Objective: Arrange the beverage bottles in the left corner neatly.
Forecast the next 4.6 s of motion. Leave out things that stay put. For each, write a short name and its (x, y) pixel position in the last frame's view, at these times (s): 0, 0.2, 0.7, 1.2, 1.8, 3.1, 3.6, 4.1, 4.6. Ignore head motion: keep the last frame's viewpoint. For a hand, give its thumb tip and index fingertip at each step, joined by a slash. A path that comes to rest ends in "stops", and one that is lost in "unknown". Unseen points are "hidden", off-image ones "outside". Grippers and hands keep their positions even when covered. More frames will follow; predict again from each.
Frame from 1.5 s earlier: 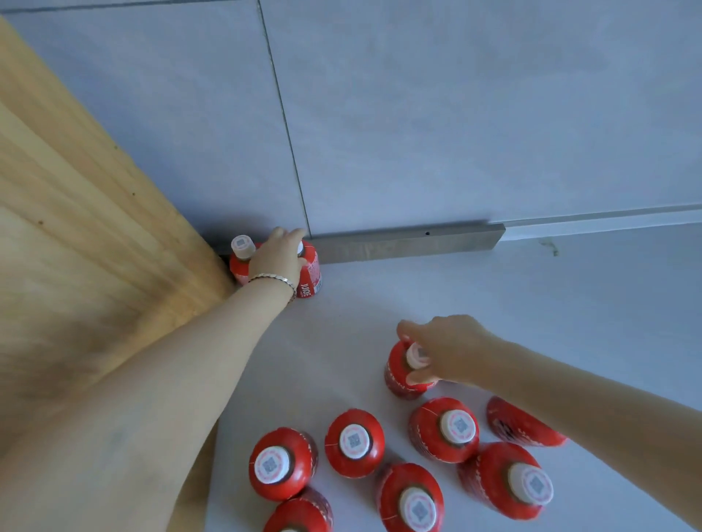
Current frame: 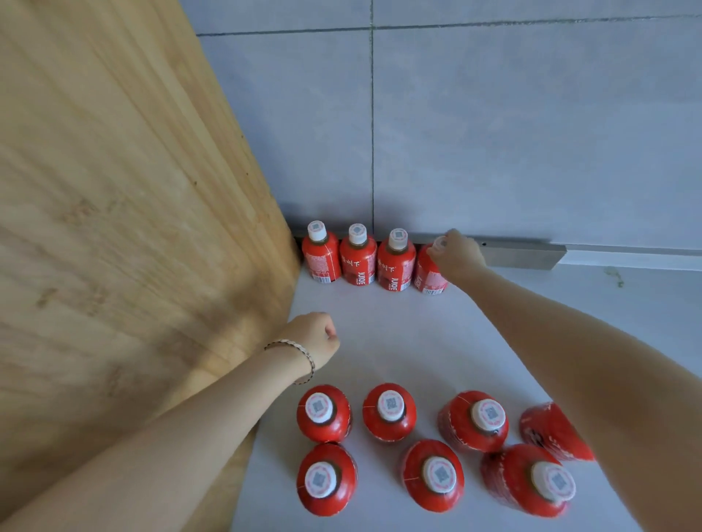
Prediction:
red bottle with white cap: (325, 412) (325, 412) (329, 412) (318, 288) (309, 283) stops
red bottle with white cap: (389, 411) (389, 411) (387, 415) (380, 337) (346, 285) stops
red bottle with white cap: (432, 474) (432, 474) (432, 474) (432, 474) (432, 474) (432, 474) (417, 421) (393, 294) (390, 292)
red bottle with white cap: (474, 420) (474, 420) (474, 420) (474, 420) (474, 420) (471, 421) (468, 396) (437, 304) (429, 293)
left hand: (329, 332)/(331, 336) (318, 346)/(321, 348) (333, 402)/(316, 394) (324, 274)/(318, 279) (325, 279)/(301, 267) (444, 409)/(428, 400) (429, 410)/(418, 395) (397, 276)/(389, 259) (376, 317)/(385, 277)
right hand: (435, 247)/(445, 244) (454, 260)/(445, 267) (376, 423)/(376, 384) (373, 328)/(384, 309) (338, 292)/(362, 267) (467, 425)/(473, 392) (465, 384)/(478, 364) (439, 291)/(453, 283) (423, 307)/(442, 292)

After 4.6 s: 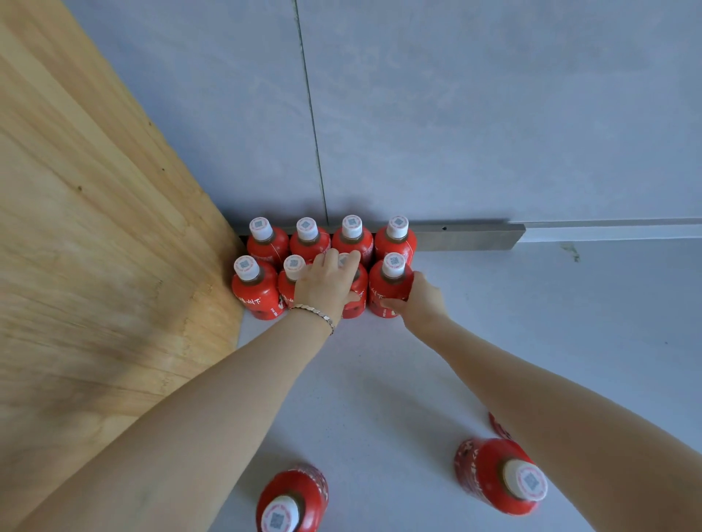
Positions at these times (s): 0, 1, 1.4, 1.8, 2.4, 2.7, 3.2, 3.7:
red bottle with white cap: (292, 501) (296, 496) (292, 333) (275, 324) (274, 320) (264, 321) stops
red bottle with white cap: (500, 474) (467, 460) (396, 397) (323, 328) (318, 328) (327, 329) stops
red bottle with white cap: (499, 426) (499, 426) (499, 426) (499, 426) (499, 426) (536, 428) (382, 344) (366, 325)
left hand: (336, 318)/(343, 274) (300, 477)/(283, 489) (304, 322)/(284, 317) (290, 322)/(261, 310) (295, 335)/(269, 297) (333, 326)/(320, 293) (330, 326)/(321, 292) (332, 322)/(320, 284)
right hand: (385, 303)/(404, 284) (468, 460)/(472, 431) (393, 388)/(399, 363) (313, 311)/(330, 304) (372, 367)/(364, 352) (536, 413)/(542, 374) (383, 321)/(397, 318) (361, 336)/(373, 326)

